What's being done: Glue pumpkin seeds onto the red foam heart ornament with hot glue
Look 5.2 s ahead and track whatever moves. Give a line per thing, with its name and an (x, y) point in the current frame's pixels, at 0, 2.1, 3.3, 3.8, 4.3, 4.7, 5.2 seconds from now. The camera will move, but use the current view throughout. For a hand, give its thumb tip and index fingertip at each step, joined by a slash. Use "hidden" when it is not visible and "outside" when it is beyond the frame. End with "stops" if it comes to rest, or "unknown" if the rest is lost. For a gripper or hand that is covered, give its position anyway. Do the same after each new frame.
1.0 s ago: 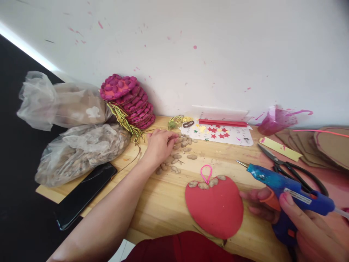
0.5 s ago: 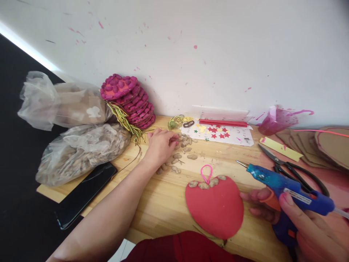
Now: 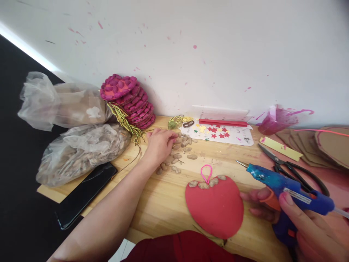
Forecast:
blue hot glue gun: (286, 192) (288, 191) (287, 190) (289, 191) (288, 190) (298, 194) outside
pale pumpkin seed: hidden hidden hidden hidden hidden (199, 156) (215, 177)
left hand: (174, 139)/(177, 138) (189, 148)/(190, 150) (193, 154)/(190, 157) (190, 152)/(192, 155) (192, 155)/(192, 158) (200, 157)/(199, 156) (217, 185)/(211, 181)
right hand: (274, 196)/(261, 193) (282, 190)/(268, 200) (275, 192)/(260, 197) (275, 192)/(261, 197) (278, 191)/(262, 198) (289, 195)/(270, 200) outside/(271, 246)

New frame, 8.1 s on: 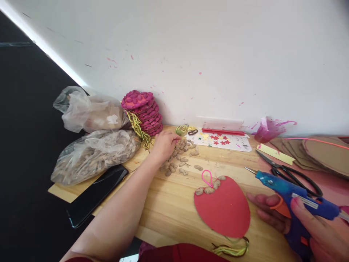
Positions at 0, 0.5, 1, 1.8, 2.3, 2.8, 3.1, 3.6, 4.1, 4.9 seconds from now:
blue hot glue gun: (293, 196) hidden hidden (286, 204) (297, 205) (301, 201) (301, 201) (294, 199) (292, 200) (298, 196)
tan pumpkin seed: hidden hidden hidden hidden hidden (212, 161) hidden hidden hidden (231, 183)
left hand: (175, 139)/(181, 139) (180, 141)/(185, 140) (178, 142)/(181, 142) (178, 143)/(180, 143) (178, 144)/(179, 143) (209, 161)/(212, 163) (211, 165)/(212, 167) (209, 165)/(210, 169) (209, 164)/(212, 166) (228, 178)/(228, 180)

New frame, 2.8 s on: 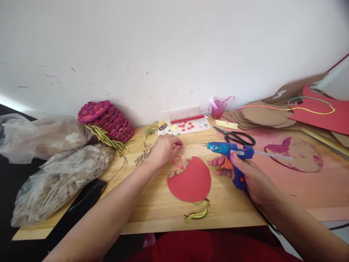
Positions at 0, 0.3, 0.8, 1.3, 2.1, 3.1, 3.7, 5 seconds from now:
tan pumpkin seed: (181, 146) hidden hidden hidden (196, 157) stops
left hand: (178, 147)/(181, 148) (180, 149)/(182, 151) (179, 150)/(181, 153) (178, 149)/(181, 150) (192, 155)/(193, 157) (197, 158)/(200, 158) (194, 153)/(194, 153) (194, 156)/(195, 158)

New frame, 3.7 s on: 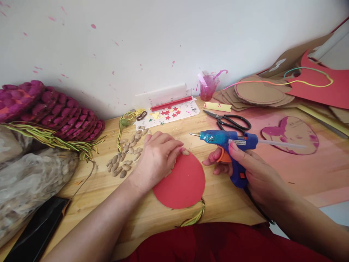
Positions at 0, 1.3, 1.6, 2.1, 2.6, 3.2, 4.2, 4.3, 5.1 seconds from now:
blue hot glue gun: (230, 140) (231, 142) (245, 150) (236, 163) (234, 162) (233, 162) (232, 160) stops
tan pumpkin seed: (185, 152) (185, 152) (176, 144) (181, 149) stops
left hand: (181, 147)/(183, 147) (182, 150)/(184, 152) (177, 146)/(176, 144) (181, 151)/(177, 155) (182, 153)/(180, 155) (181, 153)/(180, 153) (180, 154)/(180, 153) (180, 154)/(180, 153) (178, 152)/(177, 151)
right hand: (229, 143)/(217, 154) (230, 146)/(220, 160) (241, 158)/(223, 163) (228, 174)/(216, 172) (226, 174)/(215, 176) (223, 175)/(217, 177) (224, 171)/(217, 175) (224, 170)/(218, 175) (224, 168)/(219, 176)

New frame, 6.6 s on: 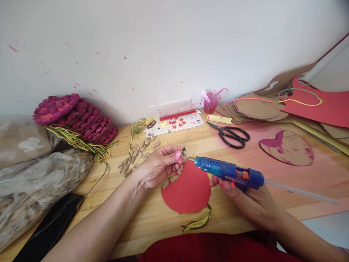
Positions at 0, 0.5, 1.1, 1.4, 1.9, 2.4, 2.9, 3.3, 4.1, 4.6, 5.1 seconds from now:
blue hot glue gun: (229, 172) (230, 171) (227, 169) (231, 155) (230, 150) (230, 152) stops
tan pumpkin seed: (184, 152) (184, 152) (183, 151) (186, 152) (193, 158) stops
left hand: (184, 154)/(182, 155) (184, 154)/(182, 155) (183, 154)/(181, 155) (186, 154)/(184, 152) (188, 160)/(191, 160) (188, 162)/(191, 160) (188, 159)/(190, 160) (185, 158)/(191, 156) (187, 157)/(192, 158) stops
right hand: (221, 182)/(216, 186) (220, 182)/(215, 184) (220, 179)/(215, 182) (224, 160)/(217, 171) (227, 152)/(217, 162) (225, 158)/(214, 165) (225, 158)/(214, 164) (226, 157)/(213, 165) (225, 159)/(212, 165) stops

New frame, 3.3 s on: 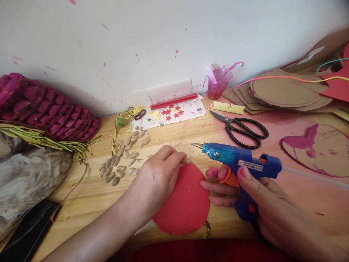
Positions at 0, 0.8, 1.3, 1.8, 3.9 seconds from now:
left hand: (179, 163)/(187, 160) (181, 161)/(189, 161) (180, 160)/(188, 163) (180, 160)/(188, 164) (177, 173)/(183, 171)

